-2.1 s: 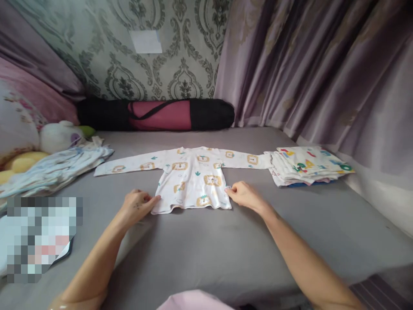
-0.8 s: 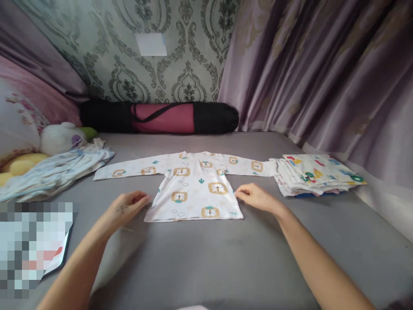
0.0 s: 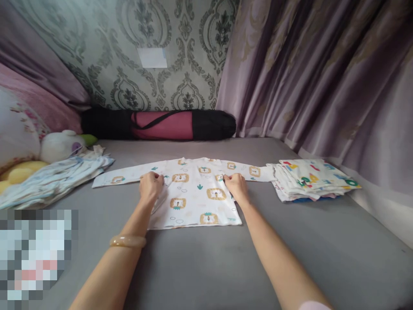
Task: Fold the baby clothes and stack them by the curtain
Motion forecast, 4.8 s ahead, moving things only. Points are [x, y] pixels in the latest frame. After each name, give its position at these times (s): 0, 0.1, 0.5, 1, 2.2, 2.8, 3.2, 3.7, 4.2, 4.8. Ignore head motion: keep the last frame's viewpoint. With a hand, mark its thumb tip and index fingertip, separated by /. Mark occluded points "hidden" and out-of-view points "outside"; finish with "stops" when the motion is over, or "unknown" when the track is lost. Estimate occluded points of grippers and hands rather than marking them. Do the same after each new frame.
left hand: [162, 176]/[161, 179] [161, 174]/[160, 176] [161, 173]/[160, 173] [160, 175]/[156, 176] [180, 208]/[182, 193] [153, 199]/[154, 200] [155, 199]/[153, 202] [152, 200]/[154, 197] [150, 198]/[153, 199] [140, 196]/[144, 192]
right hand: [225, 177]/[227, 182] [225, 176]/[227, 182] [229, 175]/[229, 177] [232, 176]/[231, 177] [207, 207]/[205, 190] [217, 216]/[209, 210] [193, 207]/[194, 191] [153, 276]/[142, 260] [165, 195]/[170, 181] [120, 279]/[116, 259]

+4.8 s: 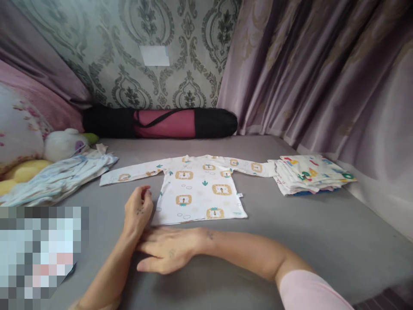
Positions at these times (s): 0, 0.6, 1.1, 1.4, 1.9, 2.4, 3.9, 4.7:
left hand: [149, 192]/[152, 188] [182, 209]/[184, 196] [185, 214]/[184, 195] [186, 210]/[183, 195] [187, 217]/[182, 195] [197, 202]/[196, 189] [190, 209]/[188, 194] [225, 164]/[227, 163]
right hand: [139, 269]/[131, 251] [208, 165]/[211, 159] [204, 166]/[208, 158] [203, 181]/[203, 170] [215, 223]/[206, 207] [205, 203]/[202, 190] [270, 167]/[270, 166] [274, 141]/[274, 143]

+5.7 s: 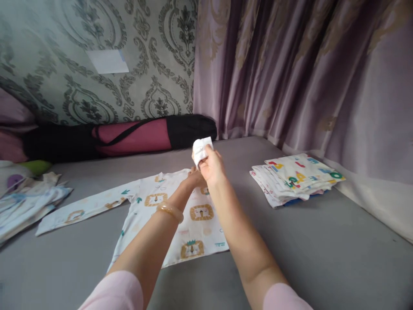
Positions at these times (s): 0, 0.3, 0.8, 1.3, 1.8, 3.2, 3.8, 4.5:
left hand: [213, 181]/[209, 165] [210, 184]/[207, 172] [165, 170]/[170, 174] [165, 177]/[162, 178] [159, 180]/[158, 180] [175, 184]/[176, 176] [175, 184]/[165, 176] [162, 192]/[155, 179]
right hand: [206, 144]/[207, 142] [216, 143]/[215, 140] [204, 144]/[204, 143] [210, 147]/[199, 155] [199, 167]/[198, 165] [178, 185]/[178, 175] [189, 180]/[197, 170] [189, 178]/[194, 167]

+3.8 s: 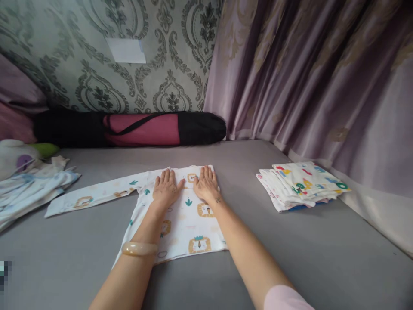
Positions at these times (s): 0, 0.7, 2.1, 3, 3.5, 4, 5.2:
white lion-print baby shirt: [181, 207] [181, 207] [181, 207] [181, 206] [178, 207] [173, 208] [184, 206]
left hand: [183, 180]/[172, 171] [170, 186]/[163, 173] [87, 191]/[87, 191] unknown
right hand: [197, 177]/[204, 168] [197, 175]/[202, 165] [156, 187]/[158, 176] [142, 193]/[140, 191] [151, 177]/[149, 179] [139, 184]/[144, 174] [202, 172]/[200, 164]

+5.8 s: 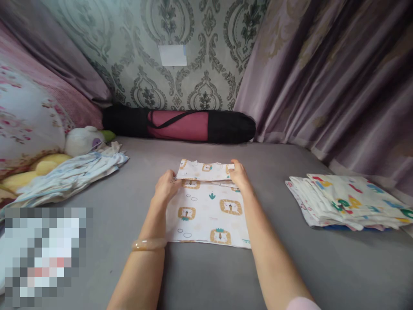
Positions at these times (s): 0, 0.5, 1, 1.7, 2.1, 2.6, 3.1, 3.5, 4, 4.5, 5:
left hand: [179, 180]/[177, 178] [178, 181]/[174, 180] [173, 186]/[171, 186] [171, 167]/[173, 167] [191, 169]/[191, 165] [192, 170]/[187, 163] [191, 169]/[186, 163] [203, 174]/[204, 165] [197, 176]/[201, 167] [191, 183]/[194, 171] [184, 200]/[189, 184]
right hand: [231, 170]/[230, 160] [197, 162]/[194, 163] [182, 159]/[182, 159] [210, 155]/[206, 152] [193, 173]/[196, 165] [209, 175]/[213, 165] [222, 175]/[225, 166] [217, 175]/[212, 166] [218, 175]/[213, 167] [221, 187]/[214, 177] [225, 205]/[218, 190]

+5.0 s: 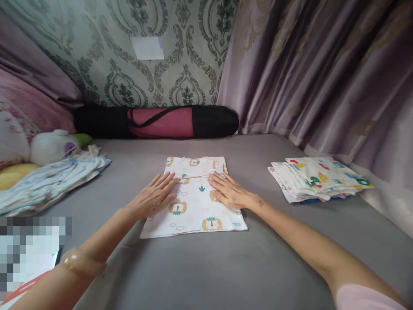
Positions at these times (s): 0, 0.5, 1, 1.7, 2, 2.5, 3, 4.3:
white lion-print baby shirt: [195, 193] [195, 193] [196, 194] [196, 193] [195, 194] [197, 213] [195, 191] [195, 186]
left hand: [175, 196]/[178, 180] [168, 227]/[174, 211] [162, 236]/[163, 238] [147, 233]/[161, 228] [140, 235]/[159, 227] [140, 248]/[152, 245] [164, 182]/[164, 181] [197, 183]/[194, 173]
right hand: [215, 196]/[207, 182] [228, 228]/[218, 211] [240, 229]/[238, 232] [242, 223]/[231, 221] [251, 224]/[237, 221] [259, 242]/[244, 242] [232, 177]/[230, 176] [199, 185]/[196, 174]

